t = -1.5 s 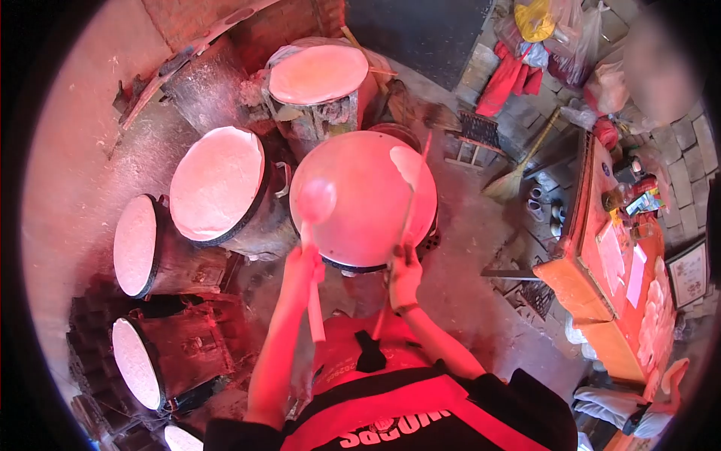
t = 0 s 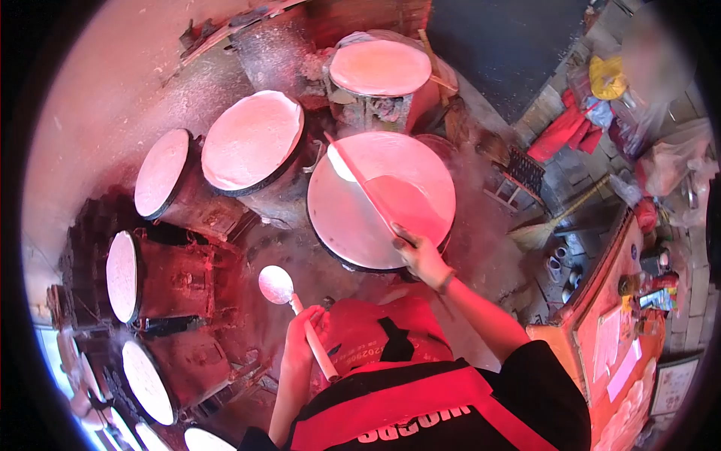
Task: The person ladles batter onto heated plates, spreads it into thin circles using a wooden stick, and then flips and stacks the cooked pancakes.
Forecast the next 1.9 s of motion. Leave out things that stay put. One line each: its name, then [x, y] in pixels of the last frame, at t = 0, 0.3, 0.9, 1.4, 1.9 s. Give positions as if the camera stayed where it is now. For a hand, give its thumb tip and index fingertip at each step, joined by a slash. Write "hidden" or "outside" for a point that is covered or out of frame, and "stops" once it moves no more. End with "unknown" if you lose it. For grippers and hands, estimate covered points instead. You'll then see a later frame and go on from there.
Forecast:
ladle with wooden handle: [299, 312] [300, 322] [292, 331] [290, 317] [241, 312]
long wooden spreading stick: [372, 197] [405, 192] [390, 209] [424, 229] [389, 292]
left hand: [312, 307]/[317, 308] [312, 315]/[315, 310] [306, 327]/[306, 321] [305, 321]/[307, 314] [253, 320]/[258, 312]
right hand: [399, 238]/[397, 225] [429, 218]/[426, 206] [447, 232]/[433, 223] [448, 264]/[440, 253] [373, 332]/[369, 311]

